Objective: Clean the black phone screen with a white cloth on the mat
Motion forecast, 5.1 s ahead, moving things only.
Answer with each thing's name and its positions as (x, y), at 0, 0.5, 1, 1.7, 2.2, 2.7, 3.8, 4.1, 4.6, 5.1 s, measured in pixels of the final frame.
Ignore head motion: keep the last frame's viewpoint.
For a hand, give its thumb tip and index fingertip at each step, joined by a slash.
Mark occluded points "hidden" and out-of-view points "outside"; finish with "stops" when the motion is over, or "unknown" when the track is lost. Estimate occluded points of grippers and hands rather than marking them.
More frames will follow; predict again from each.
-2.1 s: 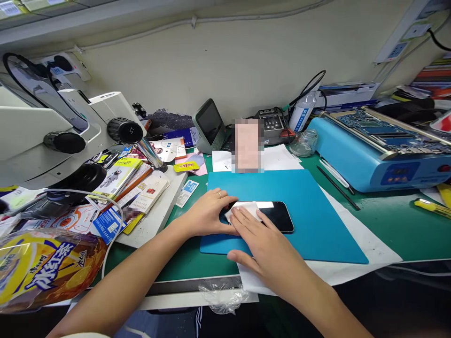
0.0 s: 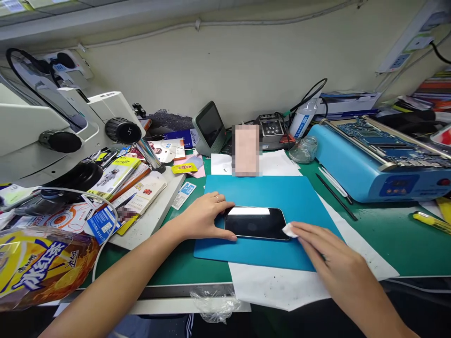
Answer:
white cloth: (290, 230) (315, 219) stops
clear glass screen protector: (256, 223) (245, 222) (254, 220) hidden hidden hidden hidden hidden hidden (252, 222)
left hand: (238, 242)/(236, 208) (235, 240)/(238, 195) (233, 235)/(237, 189) (232, 235)/(238, 184) (234, 237)/(235, 180) (234, 237)/(236, 180) (234, 238)/(237, 180) (235, 244)/(236, 180) (236, 241)/(236, 180) (237, 234)/(241, 191)
right hand: (303, 239)/(287, 225) (238, 223)/(234, 210) (221, 218)/(226, 212) (217, 223)/(223, 206) (218, 223)/(223, 209) (218, 222)/(220, 203) (218, 221)/(221, 206) (218, 222)/(223, 209) (221, 221)/(226, 210) (247, 217)/(244, 210)

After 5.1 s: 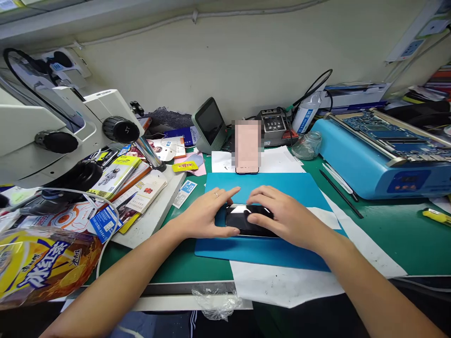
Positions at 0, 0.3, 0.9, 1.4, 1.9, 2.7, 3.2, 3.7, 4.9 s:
white cloth: (323, 218) (323, 218) (310, 218) (280, 236) (271, 235) (255, 227) (267, 222) (267, 236) (234, 226)
clear glass screen protector: (254, 220) (255, 213) (255, 194) stops
left hand: (238, 232)/(242, 188) (236, 213)/(241, 195) (241, 225)/(234, 198) (239, 241)/(236, 207) (240, 244)/(237, 207) (240, 244)/(238, 208) (240, 242)/(237, 208) (239, 243)/(238, 208) (235, 232)/(237, 207)
right hand: (249, 215)/(246, 208) (275, 213)/(269, 214) (309, 220)/(306, 212) (296, 234)/(287, 227) (267, 247)/(262, 229) (240, 253)/(246, 220) (253, 252)/(255, 218) (261, 272)/(254, 230) (220, 259)/(220, 225)

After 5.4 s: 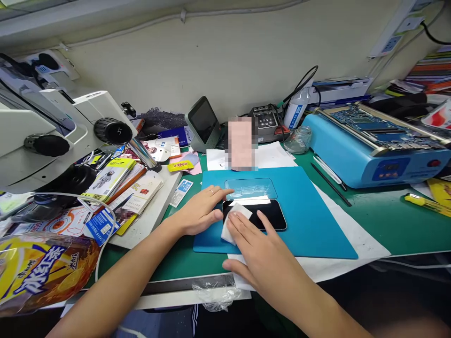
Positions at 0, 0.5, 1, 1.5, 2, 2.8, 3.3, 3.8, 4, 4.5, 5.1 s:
white cloth: (235, 222) (263, 209) (242, 224) (254, 206) (260, 224) (271, 218) (230, 218) (280, 223) (277, 225) (239, 217) (287, 208)
right hand: (223, 255)/(224, 219) (255, 234)/(253, 204) (236, 260)/(237, 222) (243, 232)/(243, 202) (252, 262)/(250, 222) (266, 250)/(262, 212) (216, 245)/(218, 211) (272, 252)/(269, 217) (271, 254)/(268, 221) (231, 236)/(225, 218) (298, 201)/(293, 187)

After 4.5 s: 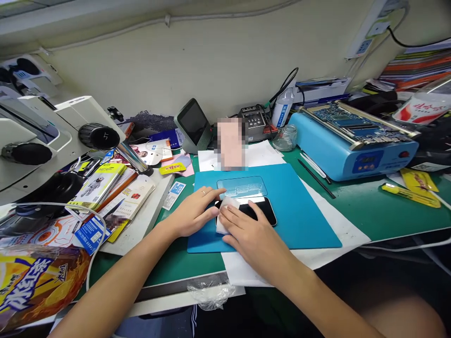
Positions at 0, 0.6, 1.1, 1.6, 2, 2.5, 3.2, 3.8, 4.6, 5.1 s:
white cloth: (226, 214) (289, 201) (293, 197) stops
clear glass screen protector: (242, 187) (242, 187) (241, 186) (241, 185) (241, 198) (242, 206) (245, 211) stops
left hand: (220, 208)/(227, 192) (220, 207)/(227, 192) (221, 207)/(228, 193) (220, 202)/(224, 188) (216, 196)/(222, 188) (227, 219)/(231, 194) (230, 231)/(232, 194) (228, 232)/(225, 201) stops
right hand: (223, 234)/(217, 217) (285, 196)/(281, 183) (243, 177)/(253, 178) (251, 172)/(255, 178) (260, 199)/(252, 202) (262, 218)/(249, 211) (265, 224)/(260, 195) (263, 225)/(257, 199) (262, 226)/(255, 203) (261, 225)/(255, 204)

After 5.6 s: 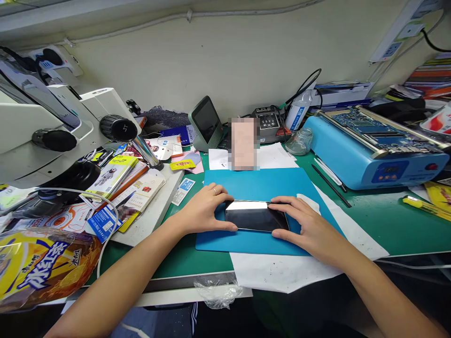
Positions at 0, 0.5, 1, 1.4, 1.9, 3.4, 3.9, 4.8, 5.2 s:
white cloth: (308, 203) (308, 203) (308, 203) (308, 203) (308, 203) (284, 216) (282, 217) (238, 208) (275, 226)
right hand: (272, 228)/(266, 207) (273, 228)/(266, 207) (273, 228)/(266, 207) (274, 227)/(267, 207) (290, 220)/(284, 203) (281, 228)/(271, 209) (278, 230)/(270, 213) (228, 247)/(222, 216) (273, 247)/(265, 218)

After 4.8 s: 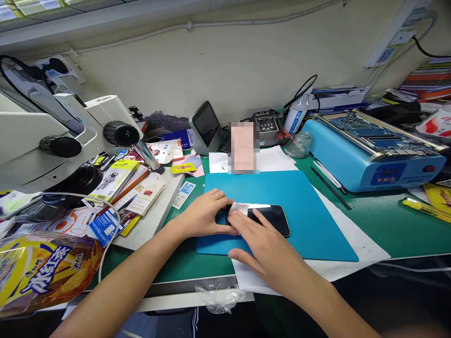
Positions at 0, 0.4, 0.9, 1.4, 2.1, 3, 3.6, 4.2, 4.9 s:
white cloth: (238, 211) (277, 228) (258, 215) (268, 233) (251, 232) (268, 224) (268, 225) (259, 221) (244, 219)
left hand: (238, 232)/(236, 207) (238, 235)/(236, 206) (240, 240)/(237, 207) (231, 216)/(236, 207) (231, 214)/(236, 206) (240, 221)/(237, 205) (241, 233)/(238, 205) (241, 224)/(237, 204) (238, 217)/(237, 206)
right hand: (229, 251)/(223, 219) (273, 250)/(266, 221) (244, 243)/(243, 215) (265, 260)/(254, 232) (245, 267)/(237, 234) (262, 263)/(253, 225) (263, 260)/(254, 226) (252, 258)/(244, 224) (239, 255)/(234, 225)

